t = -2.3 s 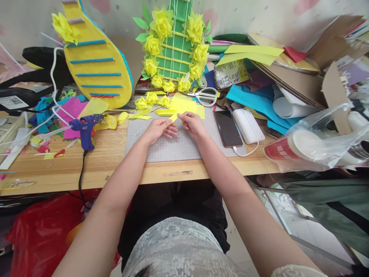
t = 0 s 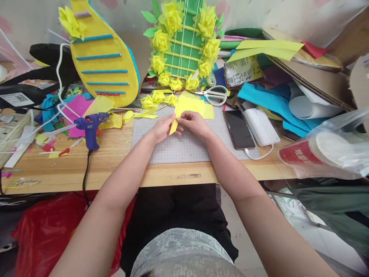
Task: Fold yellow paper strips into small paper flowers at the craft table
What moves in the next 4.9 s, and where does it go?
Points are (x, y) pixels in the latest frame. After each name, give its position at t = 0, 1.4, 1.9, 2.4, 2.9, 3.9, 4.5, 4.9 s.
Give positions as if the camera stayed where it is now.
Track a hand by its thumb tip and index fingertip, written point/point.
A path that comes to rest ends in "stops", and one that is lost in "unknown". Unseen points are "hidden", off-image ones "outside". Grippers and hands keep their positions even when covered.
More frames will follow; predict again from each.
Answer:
folded yellow paper strip: (174, 126) (175, 117) stops
left hand: (176, 113)/(182, 119) (174, 118)/(176, 115) (172, 119)/(172, 117) (169, 119)/(170, 116) (168, 119)/(169, 115) (167, 118)/(167, 118) (174, 118)/(174, 117) (175, 117)/(176, 119)
right hand: (175, 119)/(182, 123) (178, 116)/(178, 117) (180, 117)/(179, 115) (183, 117)/(179, 114) (184, 116)/(180, 112) (183, 115)/(180, 116) (182, 114)/(179, 115) (175, 116)/(176, 117)

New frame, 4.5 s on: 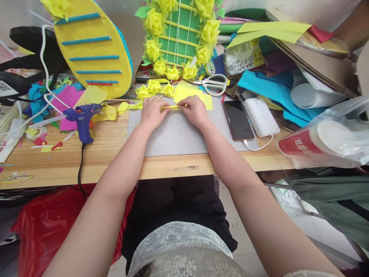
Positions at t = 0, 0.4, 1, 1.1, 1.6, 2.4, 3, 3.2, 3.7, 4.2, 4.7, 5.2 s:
left hand: (170, 109)/(171, 108) (172, 108)/(172, 110) (171, 108)/(170, 110) (169, 107)/(169, 110) (166, 108)/(166, 111) (174, 109)/(171, 113) (172, 109)/(170, 112) (171, 109)/(170, 112) (176, 112)/(175, 109) (171, 108)/(169, 111) (167, 108)/(166, 107) (177, 114)/(177, 113)
right hand: (179, 105)/(176, 106) (172, 107)/(173, 108) (179, 103)/(176, 106) (179, 103)/(176, 105) (180, 111)/(177, 99) (171, 112)/(175, 110) (178, 110)/(179, 109) (173, 114)/(175, 108) (172, 109)/(175, 111) (178, 107)/(179, 108) (182, 106)/(183, 107) (175, 113)/(175, 113)

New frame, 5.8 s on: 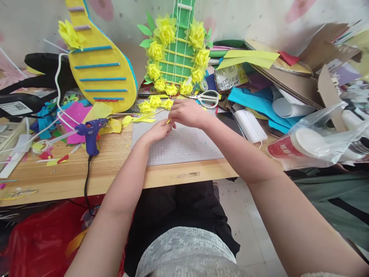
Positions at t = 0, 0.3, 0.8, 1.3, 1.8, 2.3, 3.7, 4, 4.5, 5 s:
folded yellow paper strip: (169, 121) (159, 112) (150, 108) (155, 110) (157, 114) (161, 114) (164, 116) (166, 117) stops
small roll of clear tape: hidden hidden hidden (187, 101) (178, 122) (178, 117) (179, 121) (179, 123) stops
left hand: (174, 124)/(174, 129) (163, 115)/(164, 120) (159, 106)/(158, 112) (167, 109)/(164, 115) (169, 113)/(168, 114) (175, 119)/(169, 115) (176, 116)/(167, 122) (178, 119)/(171, 122) (177, 123)/(175, 124) (176, 122)/(173, 123)
right hand: (169, 119)/(172, 123) (194, 86)/(196, 87) (204, 88)/(205, 86) (188, 108)/(189, 105) (180, 120)/(178, 121) (179, 122)/(178, 121) (185, 118)/(180, 119) (181, 118)/(182, 122) (176, 123)/(179, 121) (178, 124)/(177, 122)

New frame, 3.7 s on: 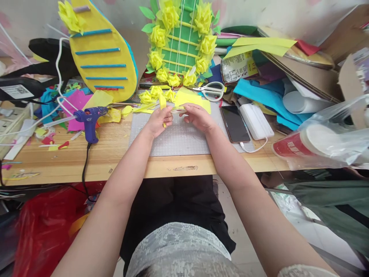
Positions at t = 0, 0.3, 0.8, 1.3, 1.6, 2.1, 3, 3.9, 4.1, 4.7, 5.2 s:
left hand: (176, 106)/(166, 112) (178, 109)/(171, 113) (177, 114)/(175, 115) (176, 113)/(173, 113) (176, 113)/(174, 112) (173, 109)/(169, 109) (172, 110)/(170, 109) (172, 116)/(170, 113) (171, 115)/(171, 113) (169, 110)/(169, 108) (172, 111)/(169, 111)
right hand: (184, 107)/(181, 109) (181, 108)/(183, 113) (175, 113)/(179, 112) (177, 114)/(177, 113) (174, 115)/(176, 112) (179, 110)/(180, 108) (176, 111)/(176, 111) (174, 115)/(174, 116) stops

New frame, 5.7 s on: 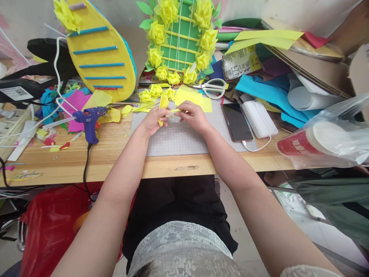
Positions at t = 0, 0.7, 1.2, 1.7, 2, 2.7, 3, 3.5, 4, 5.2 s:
left hand: (171, 112)/(169, 110) (174, 111)/(170, 111) (174, 99)/(169, 110) (171, 104)/(166, 107) (171, 105)/(167, 107) (169, 106)/(168, 109) (168, 106)/(167, 108) (171, 106)/(168, 109) (169, 104)/(166, 107) (172, 108)/(171, 110)

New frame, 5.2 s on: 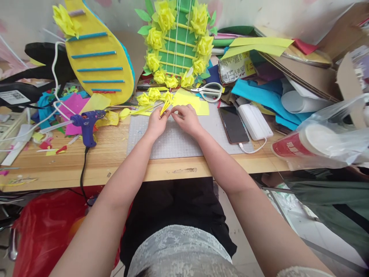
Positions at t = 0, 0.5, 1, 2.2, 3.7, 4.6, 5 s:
folded yellow paper strip: (165, 106) (168, 111) (173, 110) (174, 112) (181, 112) (172, 111) (173, 111)
left hand: (170, 112)/(169, 113) (173, 107)/(176, 115) (178, 117)/(180, 119) (181, 117)/(179, 120) (183, 113)/(184, 117) (172, 109)/(174, 113) (174, 109)/(176, 115)
right hand: (172, 113)/(170, 114) (177, 103)/(181, 99) (174, 108)/(181, 90) (174, 106)/(186, 86) (181, 98)/(191, 84) (177, 111)/(176, 113) (178, 110)/(176, 113)

